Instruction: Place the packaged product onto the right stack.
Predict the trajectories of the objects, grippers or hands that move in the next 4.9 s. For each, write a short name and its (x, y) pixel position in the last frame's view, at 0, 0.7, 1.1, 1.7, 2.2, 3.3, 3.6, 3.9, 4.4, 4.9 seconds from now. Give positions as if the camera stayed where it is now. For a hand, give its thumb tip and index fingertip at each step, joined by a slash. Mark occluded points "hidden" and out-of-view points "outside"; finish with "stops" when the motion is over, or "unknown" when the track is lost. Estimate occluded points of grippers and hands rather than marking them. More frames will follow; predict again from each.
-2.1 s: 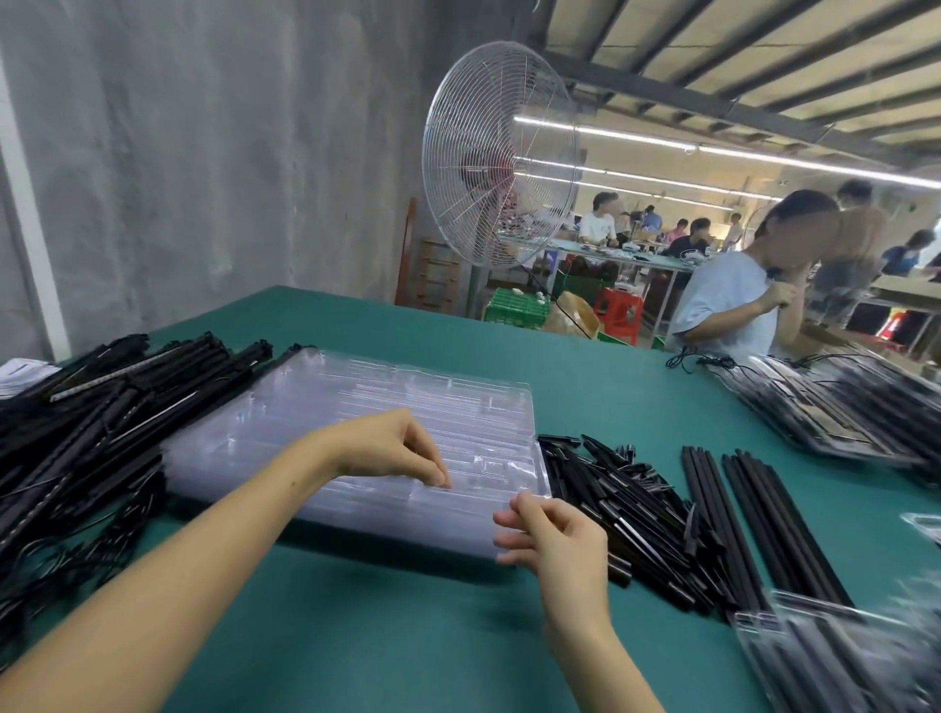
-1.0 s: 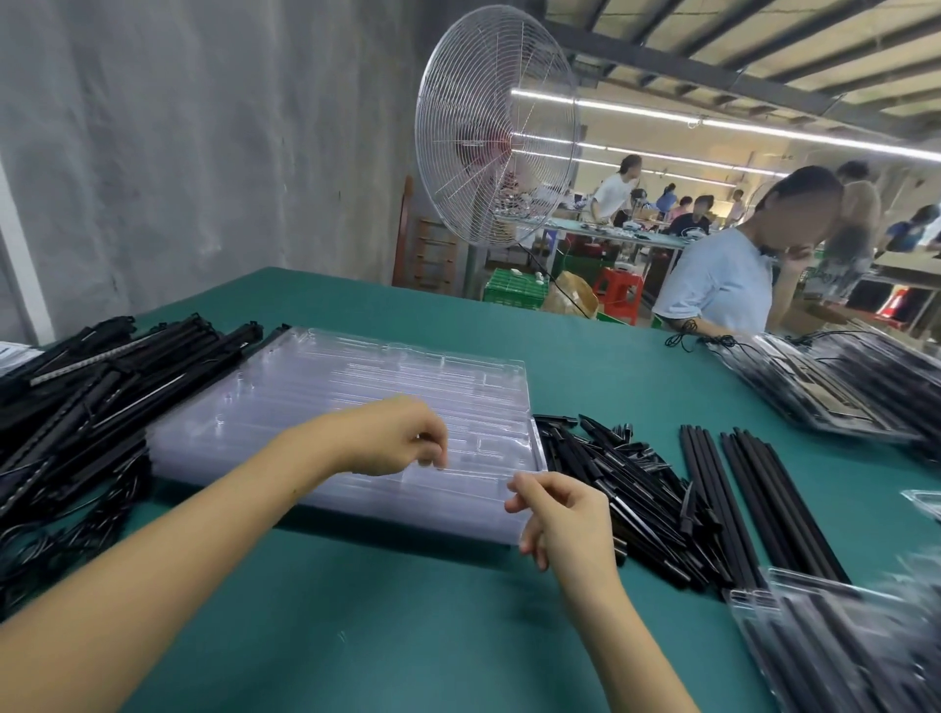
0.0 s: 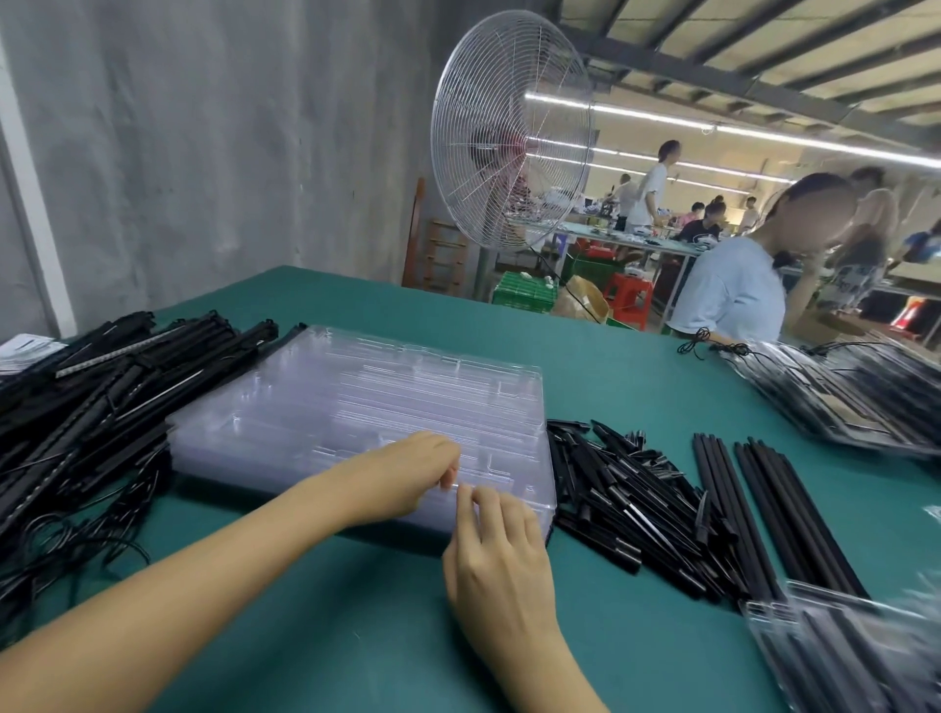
clear plastic clamshell tray: (375, 404) (377, 389) (370, 384) (379, 384) (380, 392) (380, 398) stops
left hand: (407, 468)/(448, 480) (469, 462)/(463, 449) (472, 418)/(471, 434) (489, 418)/(464, 442) (494, 424)/(465, 446) (492, 441)/(478, 455) (488, 448)/(475, 464) (486, 448)/(472, 465) (475, 453)/(484, 468) (454, 432)/(484, 451)
right hand: (472, 536)/(471, 500) (476, 461)/(475, 447) (538, 430)/(518, 459) (564, 433)/(556, 427) (560, 446)/(558, 424) (541, 460)/(550, 441) (542, 470)/(548, 449) (546, 471)/(549, 454) (522, 468)/(537, 469) (530, 486)/(545, 459)

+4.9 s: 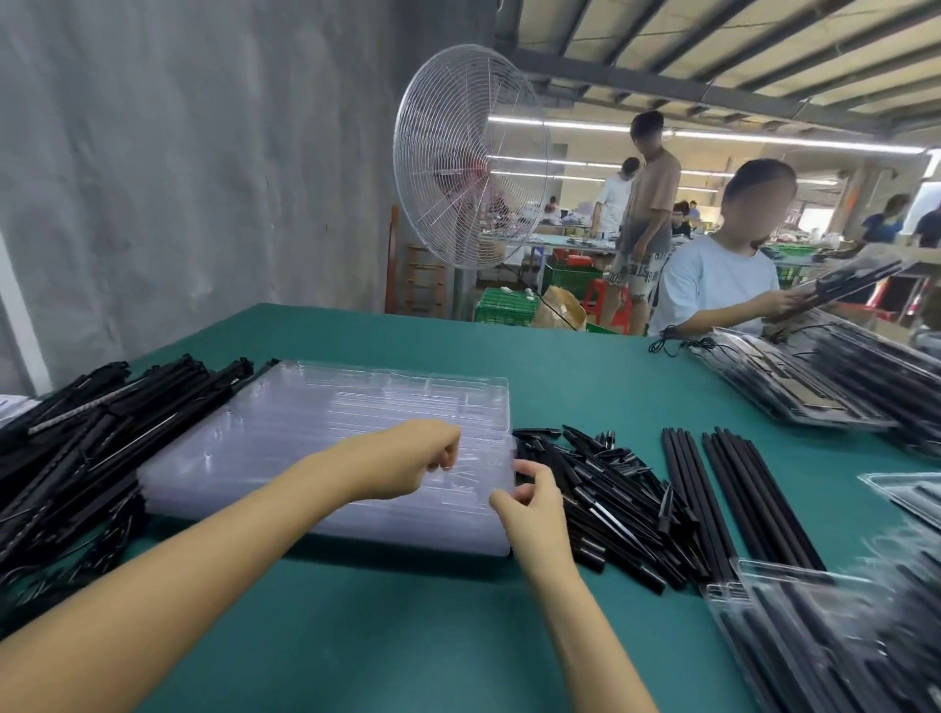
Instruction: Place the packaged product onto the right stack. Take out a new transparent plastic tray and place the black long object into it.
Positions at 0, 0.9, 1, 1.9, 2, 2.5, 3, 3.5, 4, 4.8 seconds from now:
clear plastic clamshell tray: (341, 426) (324, 418) (305, 378) (348, 630) (353, 703) outside (422, 711) (414, 702) (448, 650) (455, 643)
long black tube: hidden hidden hidden hidden hidden hidden hidden hidden (726, 495) (728, 460)
left hand: (414, 448)/(443, 464) (438, 368)/(443, 365) (438, 320)/(432, 321) outside outside outside (400, 704)/(424, 651) (249, 502)/(258, 531) (258, 464)/(275, 494) (267, 462)/(270, 477)
right hand: (492, 493)/(506, 466) (488, 494)/(485, 474) (494, 493)/(490, 489) (567, 427)/(548, 436) (596, 462)/(572, 469) (659, 534)/(653, 473) (616, 521)/(627, 508) (606, 510)/(608, 517) (703, 495)/(714, 499) (731, 518)/(737, 510)

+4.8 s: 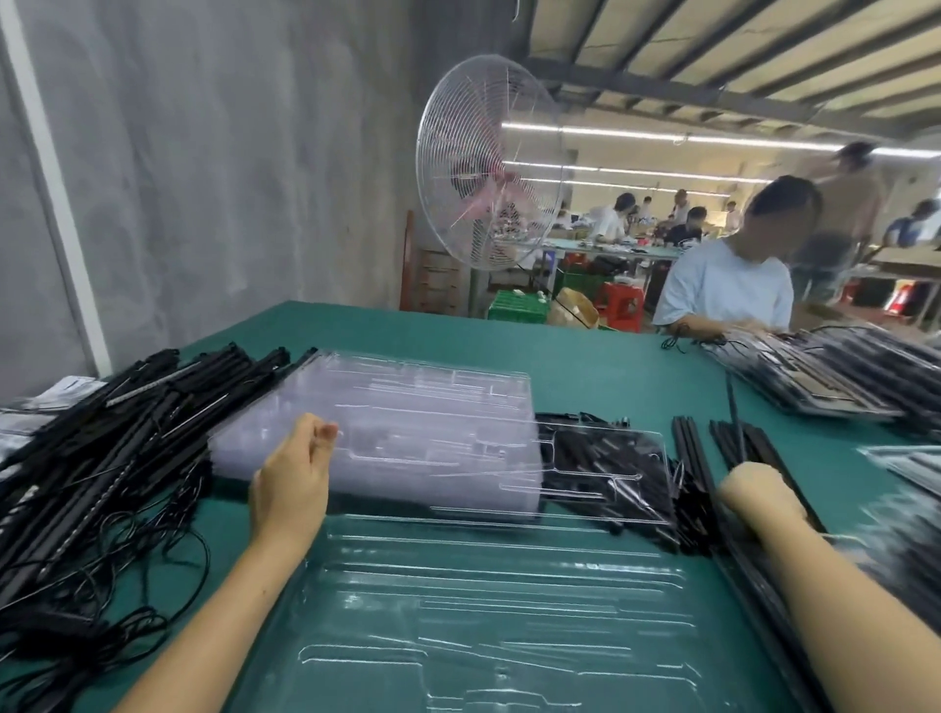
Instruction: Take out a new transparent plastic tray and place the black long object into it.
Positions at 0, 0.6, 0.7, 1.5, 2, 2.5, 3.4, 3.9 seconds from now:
clear plastic clamshell tray: (493, 588) (500, 575) (497, 581) (493, 618) (475, 641) (485, 616) stops
long black tube: (740, 441) (599, 332) (541, 363) (433, 452) (440, 594) (473, 622) (484, 618) (489, 606)
short black pointed stake: hidden hidden hidden hidden hidden hidden (689, 482) (532, 586)
left hand: (330, 426)/(329, 441) (325, 439)/(328, 422) (334, 435)/(340, 428) (426, 501)/(426, 515) (413, 582)/(404, 594) (450, 614)/(440, 607) (410, 650)/(440, 589) (407, 577)/(427, 559)
right hand: (742, 493)/(748, 487) (629, 388)/(617, 393) (576, 430)/(570, 434) (490, 712)/(516, 673) (729, 572)/(694, 551) (648, 621)/(649, 608) (683, 482)/(685, 481) (575, 596)/(553, 587)

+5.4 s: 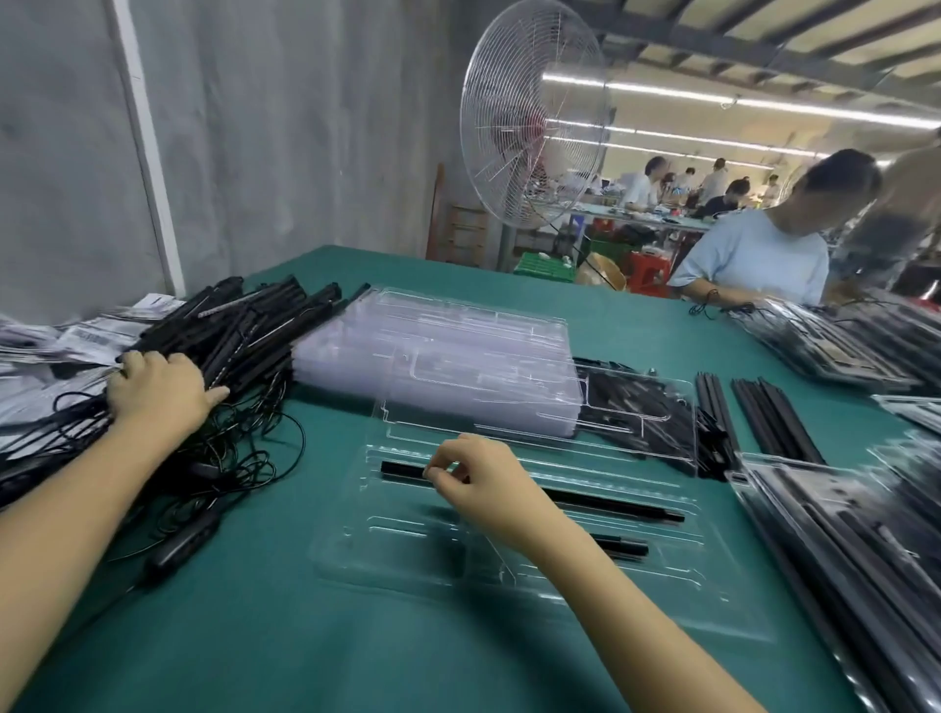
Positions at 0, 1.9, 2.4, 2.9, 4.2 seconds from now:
black folding light bar with cable: (191, 385) hidden (864, 95) (826, 107) (853, 255)
left hand: (213, 386)/(161, 365) (203, 407)/(163, 402) (352, 534)/(353, 504) (402, 195)/(423, 221) (840, 452)/(853, 489)

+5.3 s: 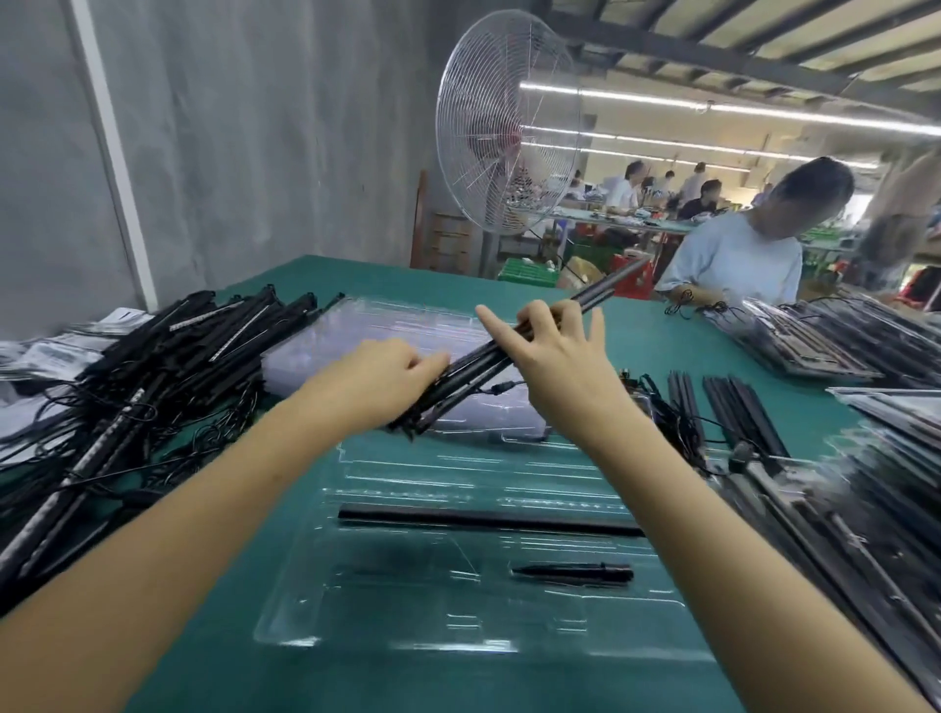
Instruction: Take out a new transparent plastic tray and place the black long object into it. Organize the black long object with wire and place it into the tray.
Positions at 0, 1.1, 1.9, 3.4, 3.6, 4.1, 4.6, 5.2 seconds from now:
clear plastic clamshell tray: (493, 522) (493, 522) (493, 522) (493, 522) (493, 522) (493, 522) (463, 566) (487, 504)
black folding light bar with cable: (518, 345) (511, 455) (469, 515) (448, 559) (447, 558) (447, 578) (447, 571) (470, 527)
left hand: (446, 347)/(417, 396) (376, 400)/(391, 456) (352, 531)/(365, 496) (316, 487)/(297, 459) (282, 514)/(280, 456) (276, 501)/(279, 465) (332, 456)/(293, 478) (334, 380)/(321, 393)
right hand: (542, 349)/(483, 289) (606, 498)/(619, 494) (633, 488)/(626, 495) (594, 573)/(600, 576) (590, 562)/(604, 557) (606, 603)/(622, 600) (601, 592)/(635, 575) (601, 546)/(638, 543)

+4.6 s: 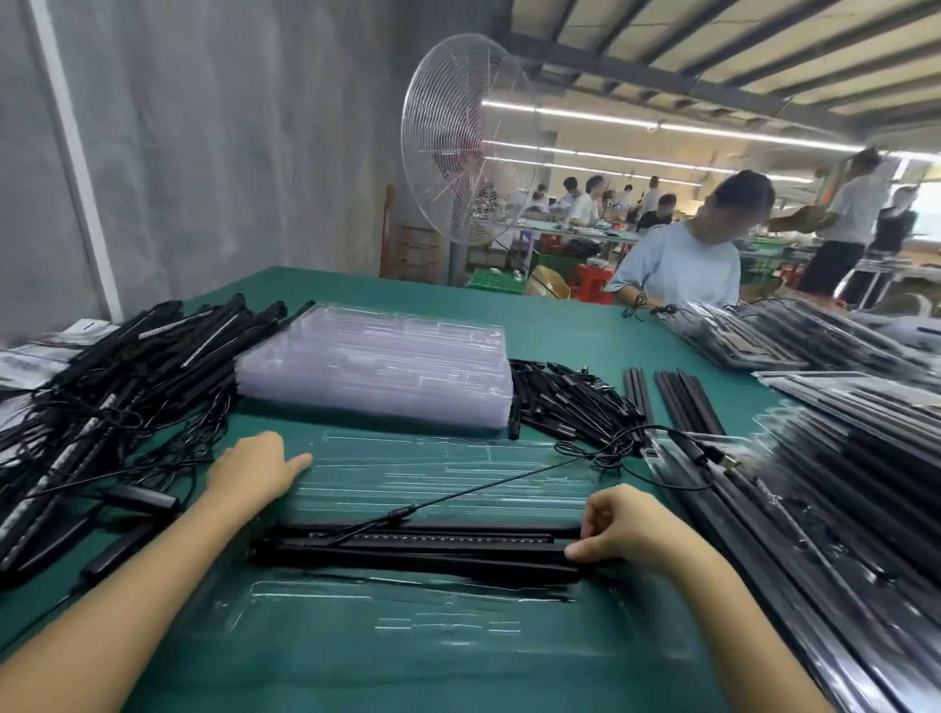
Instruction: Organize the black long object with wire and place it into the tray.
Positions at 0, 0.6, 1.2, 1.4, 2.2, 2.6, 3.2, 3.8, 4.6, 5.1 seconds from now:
clear plastic clamshell tray: (434, 544) (454, 484) (463, 460) stops
black folding light bar with cable: (419, 550) (440, 510) (443, 485) (443, 485) (456, 486) stops
left hand: (306, 452)/(268, 473) (308, 378)/(295, 390) (334, 378)/(322, 388) (326, 381)/(322, 390) (376, 484)/(378, 476) (379, 473)/(367, 480) (380, 475)/(373, 461) (345, 482)/(389, 450) (343, 486)/(408, 434) (341, 494)/(401, 440)
right hand: (559, 558)/(588, 540) (559, 519)/(591, 513) (545, 473)/(568, 475) (547, 476)/(571, 482) (547, 476)/(565, 490) (529, 515)/(554, 513) (532, 502)/(548, 501) (551, 437)/(543, 422) (564, 423)/(565, 429) (614, 395)/(627, 356)

